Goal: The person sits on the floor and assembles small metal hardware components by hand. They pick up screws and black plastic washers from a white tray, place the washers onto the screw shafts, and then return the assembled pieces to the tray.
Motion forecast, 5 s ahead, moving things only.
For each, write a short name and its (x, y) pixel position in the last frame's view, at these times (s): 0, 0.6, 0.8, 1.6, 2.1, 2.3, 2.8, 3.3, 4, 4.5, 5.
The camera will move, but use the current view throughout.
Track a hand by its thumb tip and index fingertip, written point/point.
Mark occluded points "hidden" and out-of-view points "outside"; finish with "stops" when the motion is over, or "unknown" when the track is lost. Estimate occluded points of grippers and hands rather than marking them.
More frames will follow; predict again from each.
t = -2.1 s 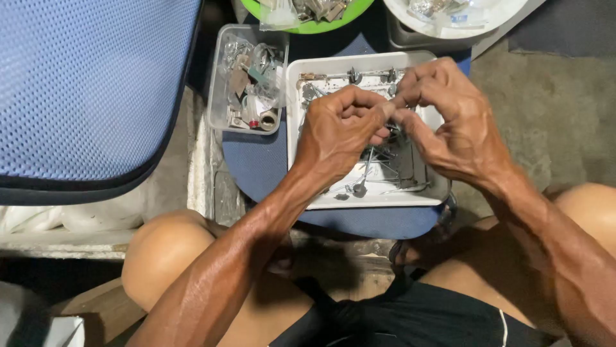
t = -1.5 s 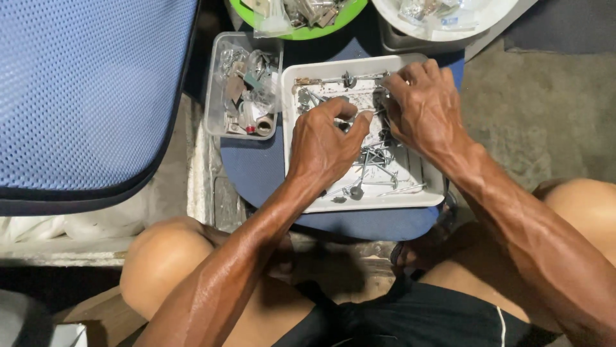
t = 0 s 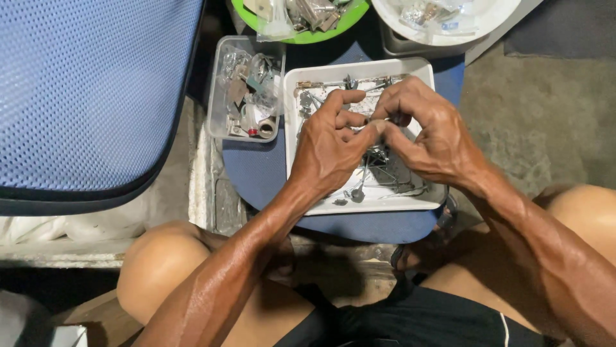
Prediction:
metal roofing screw: hidden hidden hidden (388, 116) (385, 135) (385, 140) (406, 86) hidden hidden hidden hidden
left hand: (377, 125)/(364, 102) (353, 129)/(347, 118) (351, 122)/(347, 128) (365, 122)/(369, 119) (374, 138)/(378, 139) (376, 142)/(385, 145) (378, 98)/(366, 90) (341, 86)/(337, 98) (327, 92)/(333, 79) (367, 82)/(371, 84) (374, 70)/(379, 70)
right hand: (379, 123)/(382, 121) (393, 115)/(392, 117) (393, 93)/(389, 72) (402, 113)/(400, 109) (395, 141)/(396, 124) (390, 140)/(393, 135) (425, 94)/(423, 81) (384, 121)/(385, 117) (355, 104)/(356, 90) (407, 79)/(403, 57) (394, 73)/(392, 66)

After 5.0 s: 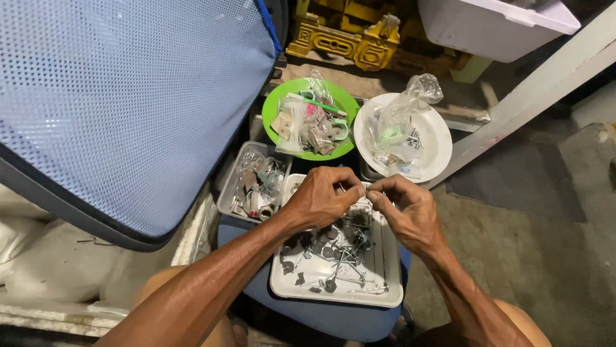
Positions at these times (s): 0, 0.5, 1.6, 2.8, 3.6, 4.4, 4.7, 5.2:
metal roofing screw: (367, 190) (355, 197) hidden hidden hidden hidden hidden hidden
metal roofing screw: hidden hidden (349, 196) (361, 189) (354, 212) (371, 230) hidden hidden
left hand: (359, 190)/(362, 191) (343, 199)/(339, 194) (324, 192)/(327, 190) (339, 195)/(338, 196) (350, 211)/(351, 215) (329, 215)/(329, 220) (313, 208)/(312, 207) (352, 210)/(346, 208)
right hand: (372, 195)/(371, 190) (364, 202)/(363, 199) (353, 204)/(351, 195) (372, 197)/(370, 180) (355, 216)/(355, 212) (366, 237)/(370, 235) (361, 252)/(366, 252) (357, 217)/(349, 203)

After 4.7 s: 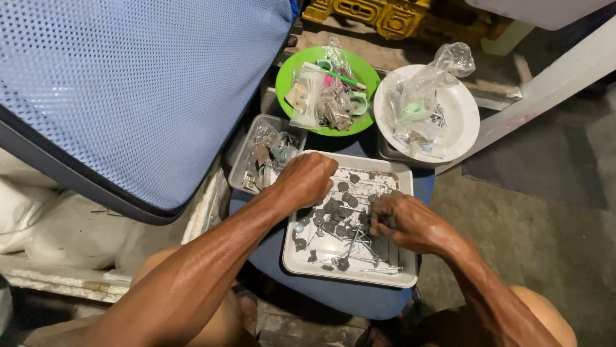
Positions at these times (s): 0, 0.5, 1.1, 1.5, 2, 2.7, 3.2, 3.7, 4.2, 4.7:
metal roofing screw: hidden (373, 189) (386, 172) (384, 167) (374, 183) hidden hidden hidden hidden hidden
left hand: (327, 184)/(325, 183) (371, 187)/(364, 184) (381, 177)/(378, 164) (396, 179)/(390, 169) (377, 193)/(375, 191) (329, 171)/(326, 172) (341, 187)/(338, 188) (378, 175)/(379, 160) (381, 169)/(372, 164) (363, 195)/(359, 197)
right hand: (376, 230)/(382, 231) (375, 195)/(368, 179) (393, 173)/(390, 179) (392, 171)/(386, 186) (378, 178)/(378, 173) (368, 208)/(367, 208) (369, 201)/(368, 193) (383, 178)/(377, 192) (391, 170)/(385, 172) (386, 179)/(381, 175)

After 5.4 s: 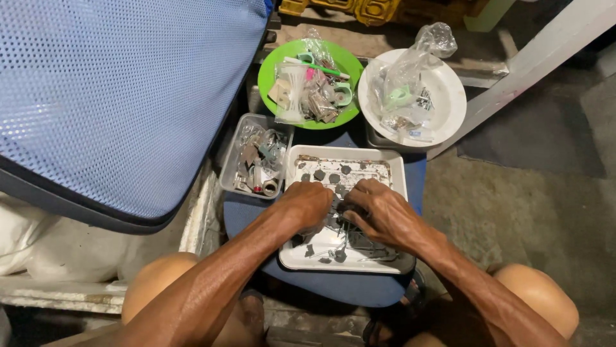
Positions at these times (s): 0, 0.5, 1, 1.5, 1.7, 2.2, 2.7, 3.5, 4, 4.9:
metal roofing screw: hidden hidden (362, 174) (360, 181) (359, 178) (359, 176) (364, 167) (350, 194) hidden hidden
black plastic washer: hidden hidden hidden hidden (350, 166) (354, 171) (359, 166) (348, 196) hidden hidden
left hand: (317, 219)/(317, 217) (326, 196)/(321, 203) (317, 197)/(318, 201) (334, 193)/(331, 198) (347, 172)/(348, 167) (351, 173)/(355, 169) (353, 168)/(358, 164) (334, 203)/(332, 206) (327, 220)/(325, 219) (305, 219)/(303, 221)
right hand: (349, 213)/(349, 208) (343, 205)/(338, 198) (363, 183)/(363, 185) (363, 187)/(362, 192) (364, 185)/(363, 191) (366, 185)/(363, 191) (367, 171)/(368, 161) (357, 194)/(364, 195) (363, 190)/(359, 175) (369, 179)/(363, 166)

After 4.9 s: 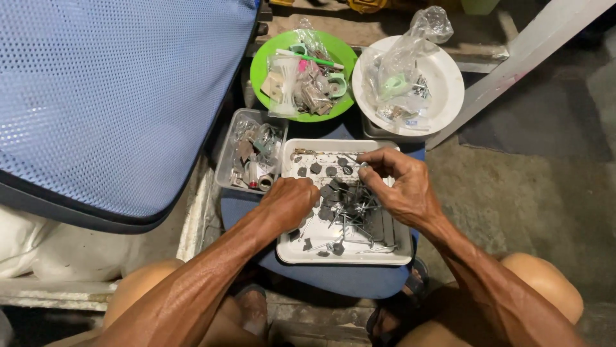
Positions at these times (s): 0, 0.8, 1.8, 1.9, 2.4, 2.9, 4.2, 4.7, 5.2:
black plastic washer: hidden (331, 155) hidden hidden (333, 171) (343, 163) hidden hidden hidden
left hand: (302, 211)/(301, 213) (326, 159)/(328, 150) (326, 189)/(330, 184) (317, 193)/(323, 189) (329, 192)/(326, 196) (331, 162)/(337, 161) (330, 214)/(325, 211) (319, 187)/(324, 181) (333, 170)/(333, 174)
right hand: (363, 169)/(357, 156) (359, 178)/(354, 169) (372, 168)/(366, 158) (369, 169)/(362, 158) (365, 175)/(357, 167) (364, 174)/(356, 165) (352, 191)/(349, 185) (351, 223)/(343, 212) (353, 221)/(346, 213)

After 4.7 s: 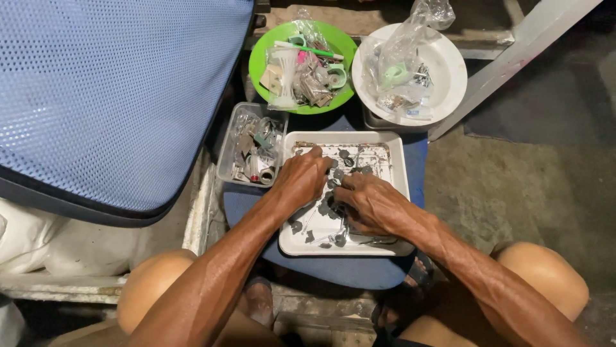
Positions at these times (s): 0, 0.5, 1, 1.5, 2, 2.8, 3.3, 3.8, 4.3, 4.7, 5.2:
metal roofing screw: hidden hidden (361, 170) (360, 168) (357, 160) (362, 165) (349, 174) (356, 158) stops
black plastic washer: hidden (334, 161) (336, 156) (347, 154) (353, 161) hidden hidden hidden hidden hidden hidden
left hand: (320, 180)/(325, 174) (333, 162)/(333, 166) (327, 158)/(334, 151) (339, 161)/(345, 156) (344, 161)/(354, 156) (329, 203)/(325, 200) (348, 169)/(342, 177) (339, 164)/(335, 164) (338, 156)/(344, 156) (337, 149)/(341, 145) (346, 154)/(353, 153)
right hand: (352, 216)/(344, 204) (354, 213)/(348, 205) (365, 176)/(367, 171) (369, 169)/(366, 168) (354, 168)/(359, 142) (362, 169)/(362, 165) (349, 178)/(340, 163) (360, 162)/(356, 154) (364, 163)/(356, 153) (360, 166)/(352, 155) (358, 170)/(358, 139)

